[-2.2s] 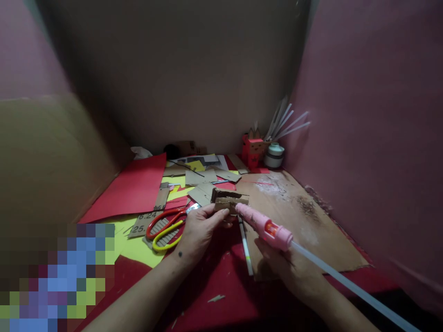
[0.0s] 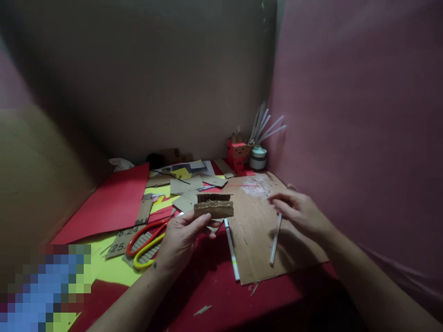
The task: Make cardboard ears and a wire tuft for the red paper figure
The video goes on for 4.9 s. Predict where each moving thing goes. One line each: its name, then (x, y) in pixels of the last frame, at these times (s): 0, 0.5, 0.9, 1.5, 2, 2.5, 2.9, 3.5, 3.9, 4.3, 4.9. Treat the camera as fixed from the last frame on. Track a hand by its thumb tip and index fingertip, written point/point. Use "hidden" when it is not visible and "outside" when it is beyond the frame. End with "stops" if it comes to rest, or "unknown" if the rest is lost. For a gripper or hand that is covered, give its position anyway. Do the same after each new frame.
pink hot glue gun: (285, 214) (294, 209) stops
rolled cardboard tube: (214, 206) (222, 213) (221, 215) (220, 215) (217, 215) (217, 214) (219, 214) (217, 214) (217, 212) (207, 207) (212, 208)
left hand: (213, 215)/(217, 212) (216, 218)/(223, 221) (215, 218)/(221, 220) (216, 218)/(222, 215) (212, 211)/(220, 216) (214, 211)/(222, 218) (216, 215)/(222, 221) (221, 223)/(221, 222) (218, 221)/(219, 218) (212, 215)/(208, 218) (217, 217)/(214, 216)
right hand: (274, 202)/(270, 202) (236, 203)/(249, 205) unknown

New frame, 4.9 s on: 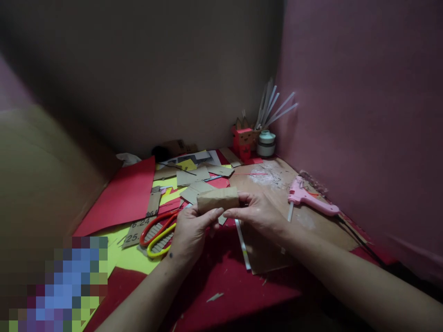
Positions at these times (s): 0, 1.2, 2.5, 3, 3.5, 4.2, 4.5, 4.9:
rolled cardboard tube: (218, 199) (222, 202) (224, 196) (229, 212) (226, 214) (240, 223) (237, 226) (226, 212)
left hand: (223, 208)/(221, 207) (221, 207)/(218, 203) (212, 211)/(217, 210) (232, 227)/(235, 225) (230, 231)/(232, 234) (227, 222)/(224, 205) (227, 215)/(223, 223) (221, 208)/(219, 218)
right hand: (224, 211)/(224, 209) (231, 206)/(226, 206) (238, 203)/(238, 179) (229, 221)/(224, 203) (224, 214)/(223, 204) (235, 216)/(224, 224) (230, 219)/(221, 224) (220, 234)/(220, 201)

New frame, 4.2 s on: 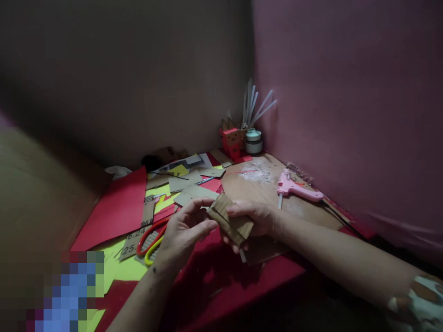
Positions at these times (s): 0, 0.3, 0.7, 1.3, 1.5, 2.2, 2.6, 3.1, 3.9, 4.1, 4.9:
rolled cardboard tube: (230, 219) (228, 223) (217, 211) (208, 202) (209, 200) (209, 198) (211, 194) (207, 196) (211, 194) stops
left hand: (216, 220)/(213, 205) (216, 214)/(214, 222) (211, 208)/(211, 218) (208, 205)/(207, 203) (213, 210)/(211, 202) (211, 207)/(209, 211) (214, 208)/(212, 201) (208, 204)/(211, 199) (213, 204)/(212, 195) (212, 204)/(210, 195) (209, 202)/(212, 197)
right hand: (224, 214)/(214, 222) (218, 217)/(212, 223) (214, 233)/(211, 202) (217, 206)/(212, 206) (219, 208)/(218, 211) (216, 204)/(212, 205) (219, 198)/(220, 203) (220, 198)/(212, 201) (219, 193)/(221, 200) (219, 194)/(221, 201) (217, 202)/(216, 203)

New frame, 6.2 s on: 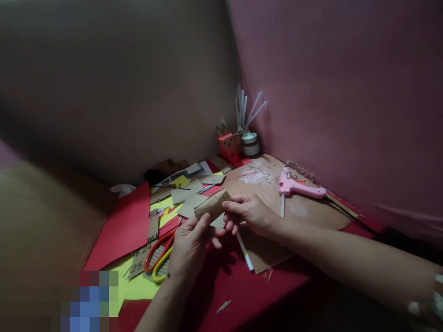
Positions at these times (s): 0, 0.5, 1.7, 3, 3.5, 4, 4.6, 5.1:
rolled cardboard tube: (213, 206) (211, 206) (209, 205) (215, 200) (223, 213) (223, 215) (223, 195) (236, 199)
scissors with red and yellow handles: (163, 254) (163, 254) (163, 254) (163, 254) (163, 254) (163, 254) (177, 244) (160, 258)
left hand: (214, 215)/(218, 212) (212, 213)/(216, 208) (206, 212)/(208, 210) (212, 217)/(213, 209) (220, 229)/(221, 220) (222, 224)/(213, 207) (176, 248)/(173, 241) (145, 273)/(147, 257)
right hand: (220, 205)/(224, 212) (222, 199)/(224, 208) (220, 214)/(223, 210) (221, 208)/(219, 208) (222, 229)/(216, 199) (223, 232)/(217, 211) (219, 217)/(220, 198) (236, 213)/(225, 199)

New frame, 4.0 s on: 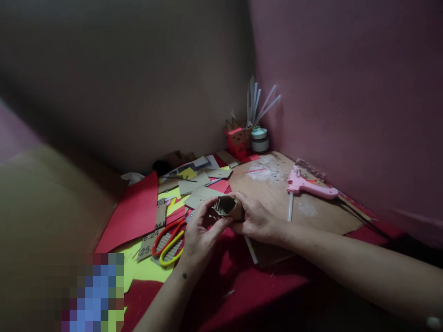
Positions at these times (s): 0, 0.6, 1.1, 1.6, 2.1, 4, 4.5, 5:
rolled cardboard tube: (230, 207) (232, 187) (244, 192) (246, 198) (248, 210) (237, 198) stops
scissors with red and yellow handles: (174, 238) (184, 232) (165, 244) (181, 232) (208, 227) (206, 230) (206, 232) (186, 205)
left hand: (229, 216)/(220, 199) (182, 236)/(178, 230) (152, 256)/(154, 242) (175, 249)/(182, 223) (195, 243)/(208, 225) (189, 249)/(197, 218) (187, 254)/(199, 224) (196, 221)/(192, 210)
right hand: (229, 225)/(224, 203) (227, 208)/(228, 190) (244, 206)/(233, 191) (250, 214)/(233, 197) (257, 228)/(236, 215) (235, 222)/(229, 202) (235, 223)/(227, 202) (231, 222)/(226, 195)

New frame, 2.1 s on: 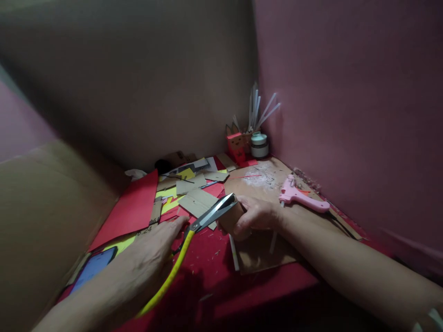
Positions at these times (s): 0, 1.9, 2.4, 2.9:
rolled cardboard tube: (232, 218) (225, 204) stops
scissors with red and yellow handles: (192, 231) (193, 232) (192, 234) (172, 208)
left hand: (177, 245)/(194, 228) (175, 249)/(187, 220) (171, 254)/(188, 226) (181, 223)/(181, 212)
right hand: (237, 237)/(220, 221) (220, 228)/(217, 207) (220, 228)/(216, 207) (218, 227)/(216, 200)

